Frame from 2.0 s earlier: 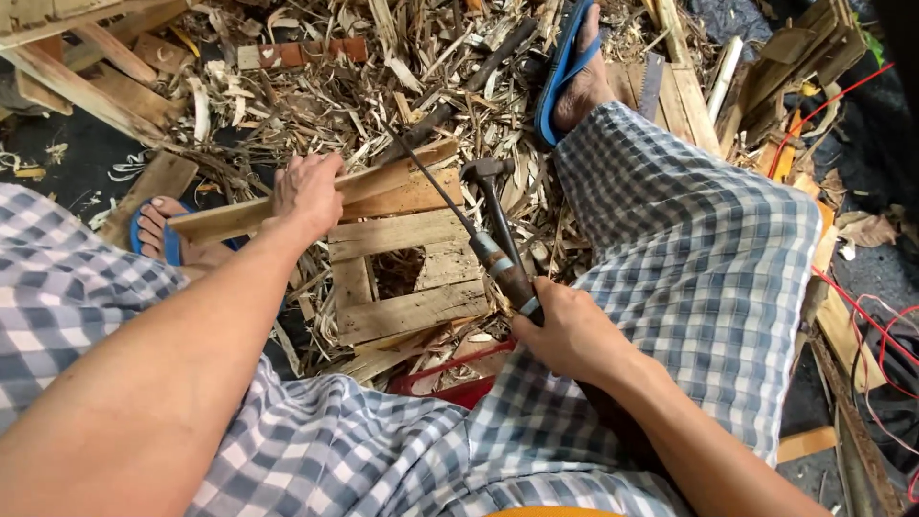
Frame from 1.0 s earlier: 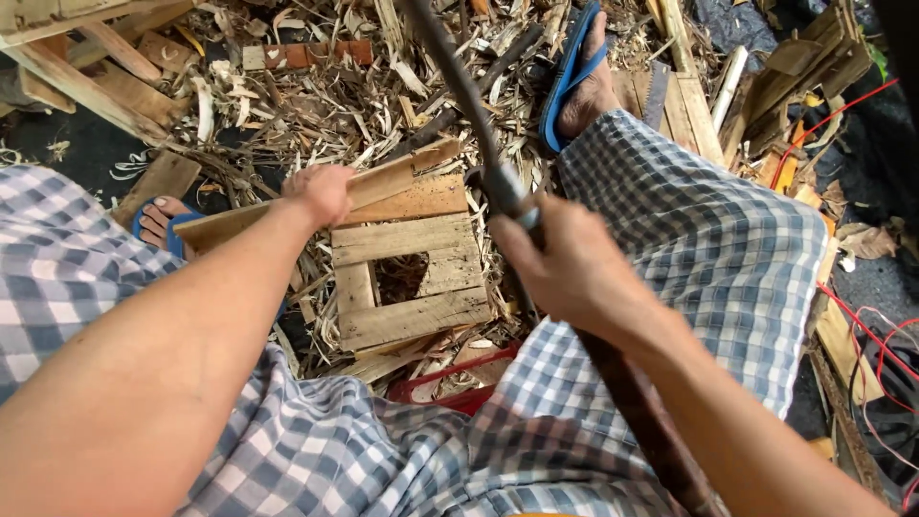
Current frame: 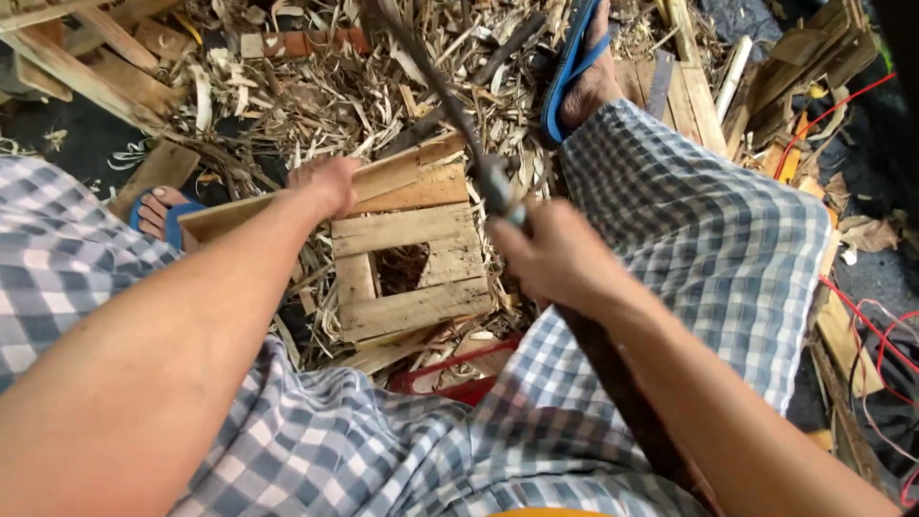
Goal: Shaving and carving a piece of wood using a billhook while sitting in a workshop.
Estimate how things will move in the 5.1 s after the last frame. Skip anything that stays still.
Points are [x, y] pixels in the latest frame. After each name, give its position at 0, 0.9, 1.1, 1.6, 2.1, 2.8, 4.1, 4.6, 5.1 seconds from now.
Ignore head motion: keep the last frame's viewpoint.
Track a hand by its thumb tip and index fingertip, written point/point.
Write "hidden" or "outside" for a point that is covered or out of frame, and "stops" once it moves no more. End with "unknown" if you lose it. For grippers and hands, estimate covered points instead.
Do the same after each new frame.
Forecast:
long-handled billhook: [503, 198] [503, 253] [496, 252] [539, 247] [534, 276] [514, 253] [648, 145] [608, 154] [552, 186]
notched wooden plank: [324, 190] [326, 191] [334, 194] [333, 193] [330, 205] [322, 195] [387, 25] [373, 22] [378, 48]
left hand: [377, 192]/[351, 181] [367, 203]/[353, 181] [369, 203]/[355, 183] [345, 213]/[343, 168] [351, 222]/[355, 174] [359, 192]/[359, 194] [430, 11]/[385, 14] [359, 64]/[356, 38] [376, 111]/[365, 88]
right hand: [500, 240]/[505, 257] [506, 263]/[513, 274] [486, 271]/[496, 287] [531, 274]/[534, 291] [526, 300]/[537, 323] [507, 272]/[516, 294] [630, 198]/[619, 224] [583, 201]/[597, 234] [528, 235]/[561, 279]

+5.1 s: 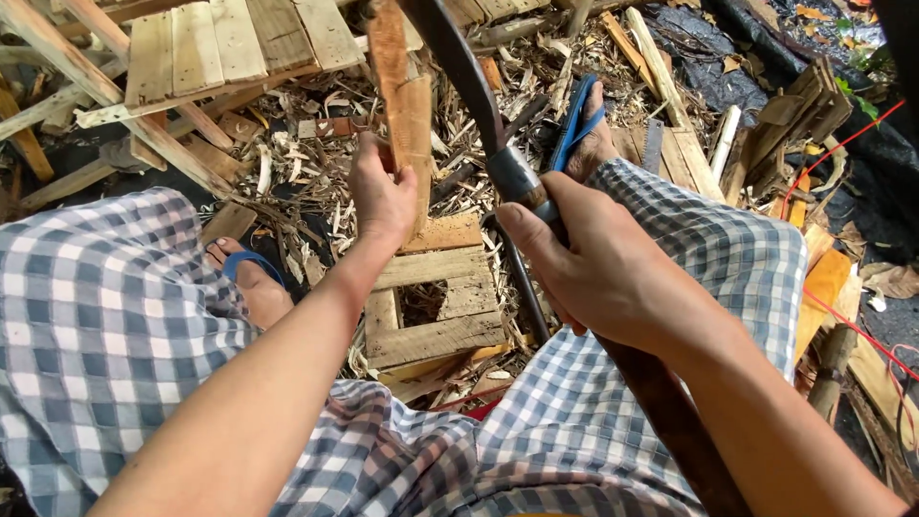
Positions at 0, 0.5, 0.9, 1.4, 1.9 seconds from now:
long-handled billhook: [520, 184] [588, 91] [538, 198] [560, 200] [533, 226]
notched wooden plank: [405, 122] [417, 129] [426, 131] [430, 123] [426, 150]
left hand: [404, 167]/[396, 150] [413, 175]/[406, 160] [416, 192]/[418, 175] [410, 192]/[407, 197] [413, 208]/[411, 216]
right hand: [507, 219]/[534, 249] [554, 155]/[569, 188] [521, 222]/[535, 259] [541, 237]/[557, 264] [530, 256]/[539, 278]

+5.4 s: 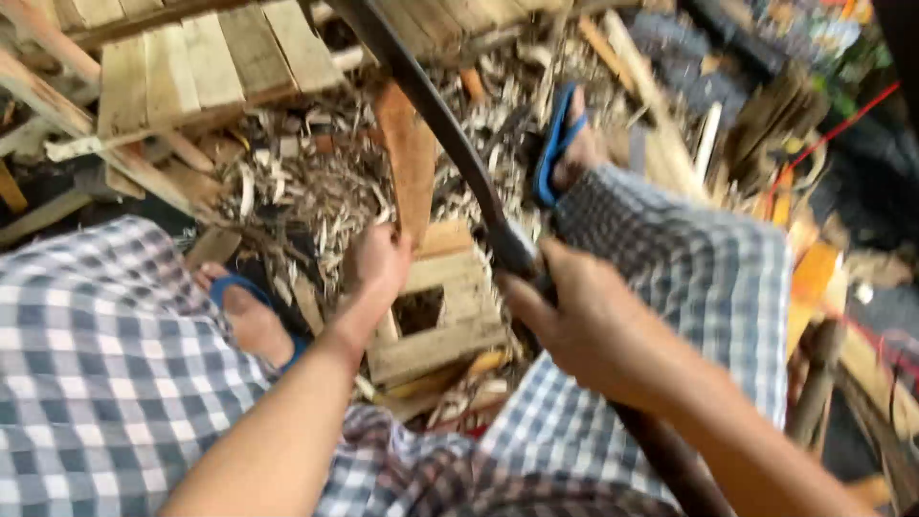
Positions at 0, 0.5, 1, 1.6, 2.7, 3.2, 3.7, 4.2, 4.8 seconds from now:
long-handled billhook: [517, 253] [513, 276] [556, 226] [571, 231] [523, 277] [577, 232] [746, 208] [505, 259] [487, 284]
notched wooden plank: [411, 165] [420, 187] [389, 94] [419, 91] [428, 185] [415, 72] [415, 120] [415, 181] [406, 186]
left hand: [405, 238]/[405, 251] [389, 179]/[371, 170] [401, 123]/[372, 96] [390, 134]/[388, 136] [423, 234]/[399, 225] [389, 147]/[376, 133] unknown
right hand: [507, 295]/[520, 310] [558, 245]/[544, 256] [577, 293]/[580, 404] [561, 277]/[545, 285] [576, 272]/[576, 289] [594, 277]/[578, 272] [626, 337]/[593, 278] [491, 301]/[511, 319] [480, 331]/[506, 326]

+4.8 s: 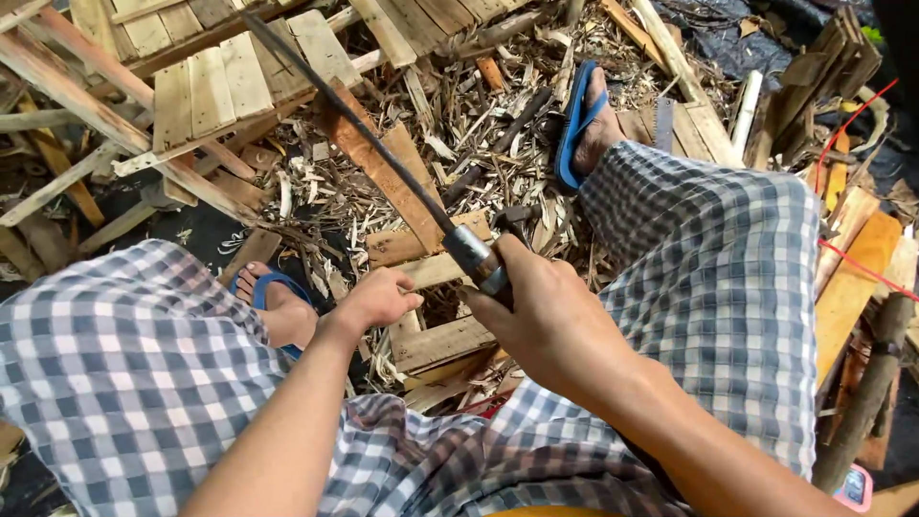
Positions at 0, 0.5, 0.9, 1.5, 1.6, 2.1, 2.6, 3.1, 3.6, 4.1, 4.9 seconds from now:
long-handled billhook: [475, 258] [566, 158] [529, 222] [563, 208] [541, 200] [499, 293] [522, 209] [505, 172] [491, 165] [434, 201] [507, 159]
notched wooden plank: [391, 169] [422, 95] [419, 157] [456, 172] [429, 167] [429, 274] [389, 143] [409, 156] [430, 171] [399, 166] [464, 194]
left hand: [414, 301]/[410, 291] [394, 283]/[388, 275] [375, 260]/[369, 256] [268, 213]/[274, 211] [266, 204]/[271, 201] [274, 219]/[281, 212] [407, 242]/[389, 201] [432, 242]/[433, 242] [467, 282]/[477, 262] [508, 289]/[513, 275] [490, 301]/[504, 284]
right hand: [471, 303]/[496, 298] [546, 215]/[559, 225] [526, 260]/[539, 262] [525, 263]/[547, 256] [539, 205]/[559, 224] [481, 324]/[507, 314] [505, 258]/[527, 271] [493, 225]/[538, 273] [479, 209]/[512, 235] [421, 249]/[460, 277] [489, 192]/[518, 219]

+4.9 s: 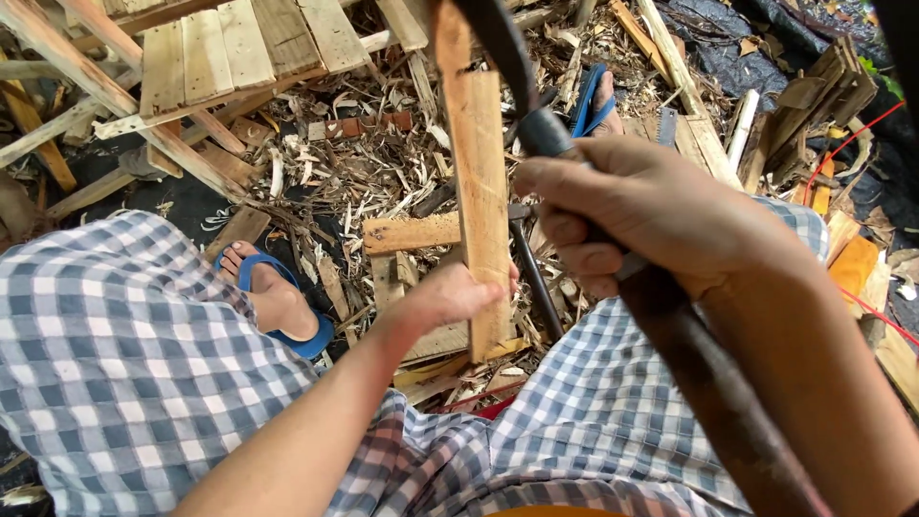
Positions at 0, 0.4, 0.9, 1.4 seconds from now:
long-handled billhook: [549, 141] [683, 148] [654, 210] [683, 104]
notched wooden plank: [480, 180] [415, 82] [306, 42] [555, 112]
left hand: [499, 292]/[512, 275] [342, 153]/[353, 144] [240, 53]/[235, 59] [509, 262]/[490, 195]
right hand: [526, 175]/[554, 205] [681, 176]/[679, 194] [671, 241]/[680, 265] [672, 101]/[677, 128]

